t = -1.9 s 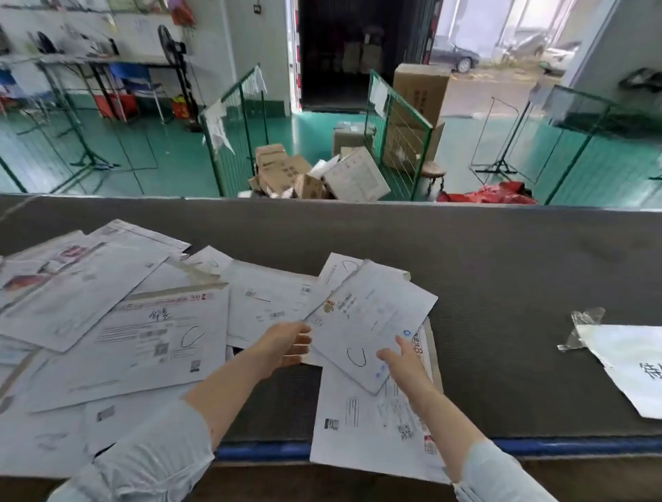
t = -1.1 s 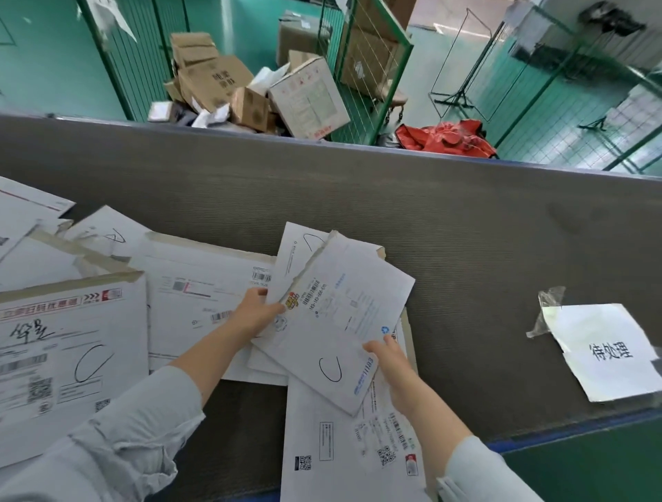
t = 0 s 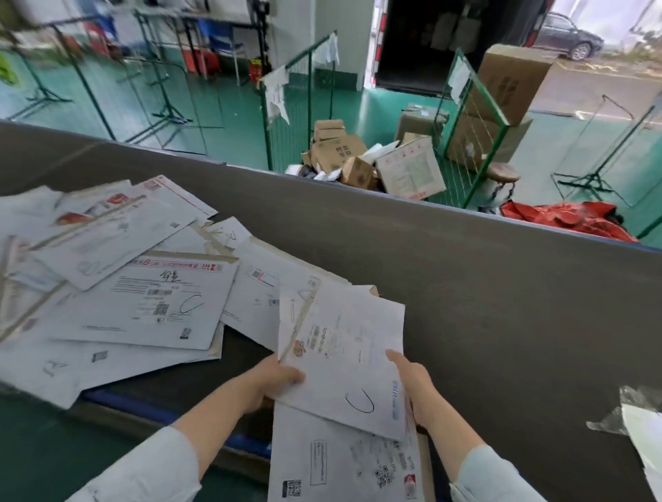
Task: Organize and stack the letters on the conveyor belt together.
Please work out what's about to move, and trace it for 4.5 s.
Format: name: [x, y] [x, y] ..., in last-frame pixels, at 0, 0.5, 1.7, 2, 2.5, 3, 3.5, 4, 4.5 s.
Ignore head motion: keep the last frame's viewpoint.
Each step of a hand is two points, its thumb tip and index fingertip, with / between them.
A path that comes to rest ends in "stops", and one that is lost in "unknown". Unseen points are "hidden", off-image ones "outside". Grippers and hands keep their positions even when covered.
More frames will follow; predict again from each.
white envelope marked C with blue logo: [346, 357] [341, 311] [290, 331] [142, 347] outside outside [63, 246] [91, 240] [70, 230]
white envelope marked C with red print and corner label: [346, 455] [352, 442] hidden hidden hidden hidden hidden hidden hidden
left hand: [305, 380]/[301, 369] [291, 349]/[285, 328] [222, 319]/[218, 323] [45, 353]/[54, 358] outside outside outside [25, 243]/[32, 241] [15, 223]/[14, 221]
right hand: [385, 354]/[383, 374] [392, 330]/[395, 315] [332, 288]/[338, 280] [207, 335]/[208, 323] outside/[7, 318] [30, 271]/[44, 266] [82, 256]/[95, 256] [83, 253]/[105, 258] [63, 240]/[69, 239]

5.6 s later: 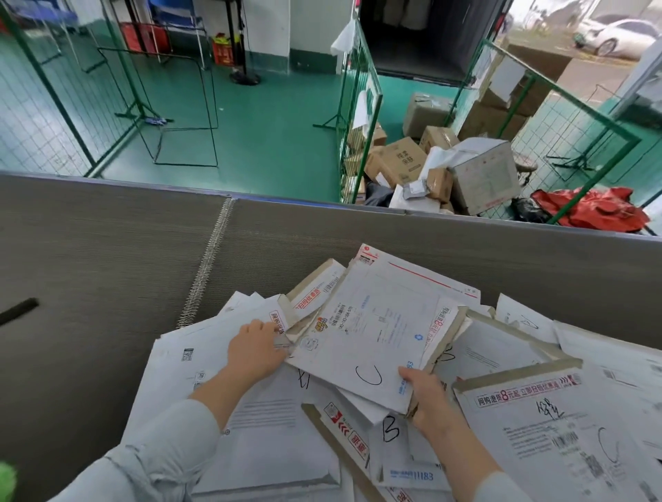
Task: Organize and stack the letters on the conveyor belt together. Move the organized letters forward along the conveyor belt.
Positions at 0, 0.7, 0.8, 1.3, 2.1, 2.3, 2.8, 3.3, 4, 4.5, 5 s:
white envelope marked C with blue logo: [370, 333] [323, 377] [291, 391] outside [407, 438] [538, 416] [638, 468] [606, 428] outside outside outside
left hand: [286, 344]/[276, 327] [200, 407]/[182, 417] [167, 412]/[152, 427] [149, 478]/[156, 491] [350, 370]/[326, 330] [490, 361]/[439, 312] [597, 463]/[550, 416] [540, 463]/[536, 450] outside outside outside
right hand: [395, 374]/[395, 367] [368, 419]/[361, 403] [348, 430]/[338, 421] outside [513, 464]/[492, 410] [642, 451]/[652, 421] outside outside outside outside outside

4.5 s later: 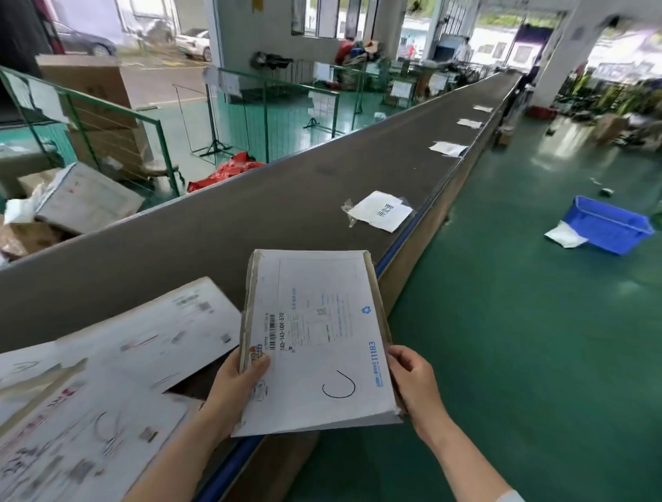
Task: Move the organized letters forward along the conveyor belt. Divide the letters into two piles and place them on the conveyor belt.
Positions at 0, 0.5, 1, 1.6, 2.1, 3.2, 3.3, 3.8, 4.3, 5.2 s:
white envelope marked C with blue logo: [316, 340] [407, 272] [448, 208] [483, 178] [495, 160] [523, 125] [521, 124] [507, 112] [476, 108] [456, 106]
white envelope marked C with red print and corner label: hidden hidden hidden hidden hidden [507, 116] [506, 115] [495, 104] [470, 99] [469, 102]
left hand: [270, 357]/[268, 347] [384, 274]/[378, 269] [425, 201]/[423, 201] [466, 173]/[465, 171] [483, 154]/[481, 153] [513, 124]/[515, 128] [512, 124]/[512, 128] [498, 113]/[496, 115] [477, 108]/[475, 107] [475, 108]/[473, 108]
right hand: [378, 352]/[373, 355] [453, 290]/[457, 295] [487, 215]/[488, 225] [512, 182]/[510, 179] [519, 164]/[518, 161] [537, 131]/[536, 132] [535, 130]/[534, 131] [520, 114]/[519, 114] [491, 107]/[489, 106] [469, 108]/[467, 107]

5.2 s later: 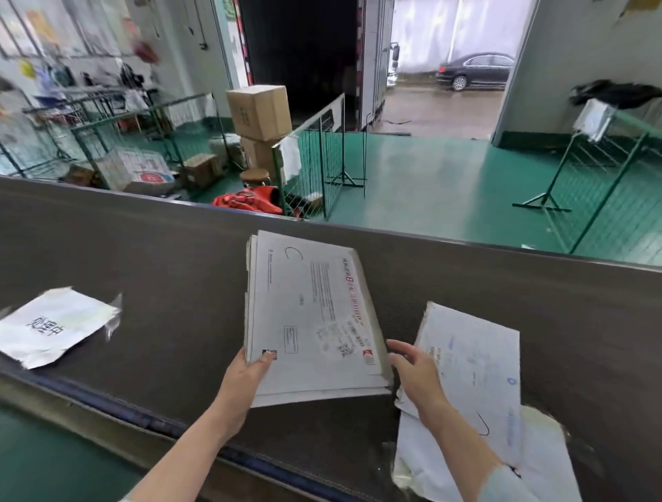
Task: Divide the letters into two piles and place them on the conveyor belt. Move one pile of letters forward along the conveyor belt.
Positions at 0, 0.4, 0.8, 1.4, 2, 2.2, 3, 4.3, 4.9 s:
white envelope marked C with red print and corner label: [312, 316] [339, 306] [385, 316] [463, 378] stops
white envelope marked C with red print and central label: hidden hidden [218, 268] [200, 314] [196, 327] [193, 330] [190, 329] [303, 340] [303, 340]
white envelope marked B with red print: hidden hidden hidden hidden hidden hidden hidden [291, 373] [232, 339]
left hand: [273, 353]/[273, 343] [289, 339]/[294, 327] [301, 331]/[306, 323] [257, 368]/[265, 354] [248, 386]/[254, 381] [245, 391]/[253, 384] [244, 393]/[249, 398] [246, 391]/[252, 391] [184, 378]/[191, 378]
right hand: [391, 357]/[383, 345] [389, 357]/[396, 349] [408, 357]/[412, 354] [362, 387]/[367, 376] [333, 404]/[339, 387] [334, 411]/[336, 400] [329, 383]/[331, 395] [334, 403]/[347, 393] [289, 354]/[283, 355]

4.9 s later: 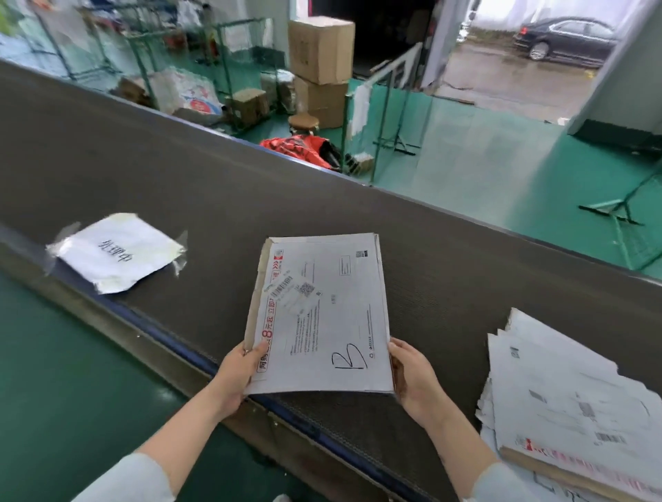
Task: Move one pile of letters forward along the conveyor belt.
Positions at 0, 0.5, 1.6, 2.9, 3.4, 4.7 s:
white envelope marked B with red print: [321, 314] [234, 331] outside outside outside outside
left hand: [268, 344]/[272, 343] [179, 403]/[188, 395] outside outside outside outside
right hand: [385, 345]/[374, 343] [310, 339]/[299, 344] outside outside outside outside

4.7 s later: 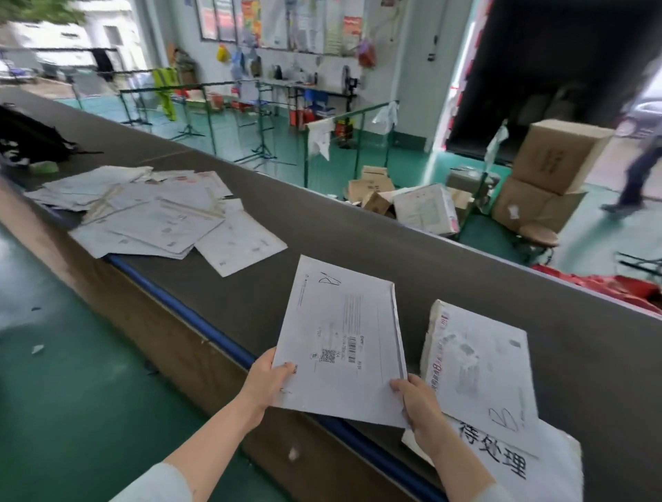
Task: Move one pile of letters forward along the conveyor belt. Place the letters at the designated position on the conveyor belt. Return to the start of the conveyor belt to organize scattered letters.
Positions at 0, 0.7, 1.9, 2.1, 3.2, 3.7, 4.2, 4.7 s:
white envelope marked A: [343, 340] [568, 355] hidden hidden hidden hidden hidden hidden
left hand: [292, 365]/[296, 353] [466, 375]/[469, 362] unknown
right hand: [395, 385]/[391, 381] [583, 433]/[574, 424] unknown

